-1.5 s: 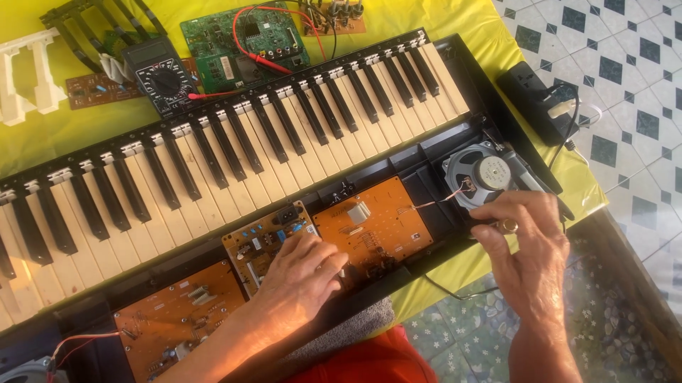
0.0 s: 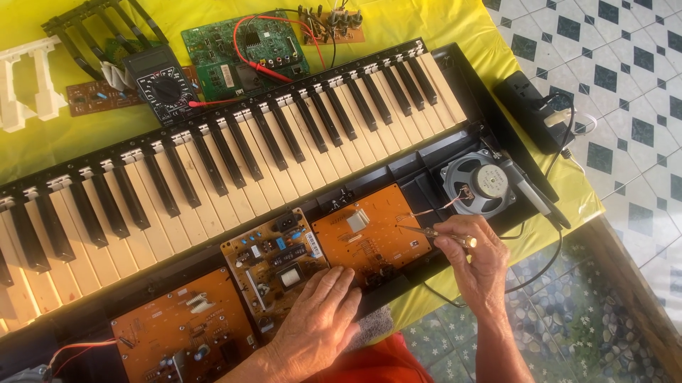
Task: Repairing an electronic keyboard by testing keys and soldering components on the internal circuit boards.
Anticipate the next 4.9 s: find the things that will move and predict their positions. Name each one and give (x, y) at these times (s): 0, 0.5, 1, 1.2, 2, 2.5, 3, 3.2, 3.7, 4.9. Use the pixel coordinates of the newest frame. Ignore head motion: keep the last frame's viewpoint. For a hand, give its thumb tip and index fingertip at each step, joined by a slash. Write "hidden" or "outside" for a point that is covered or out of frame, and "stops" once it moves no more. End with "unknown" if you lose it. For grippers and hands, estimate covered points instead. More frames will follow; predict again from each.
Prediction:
small screwdriver with yellowish handle: (439, 234) (436, 232) (399, 256) (359, 242) (387, 282) (356, 276) (325, 270) (312, 268) (415, 195) (408, 198)
left hand: (363, 327)/(358, 292) (362, 325)/(358, 292) (354, 332)/(339, 292) (354, 330)/(337, 300) (355, 331)/(338, 285) (355, 329)/(342, 283) (357, 332)/(342, 290) (357, 329)/(344, 288) (358, 330)/(342, 282) (370, 329)/(353, 270)
right hand: (440, 237)/(438, 230) (440, 230)/(437, 227) (398, 259)/(395, 250) (353, 250)/(355, 238) (393, 280)/(390, 279) (333, 299)/(334, 290) (321, 299)/(322, 297) (312, 293)/(316, 291) (407, 188)/(410, 185) (407, 190)/(405, 191)

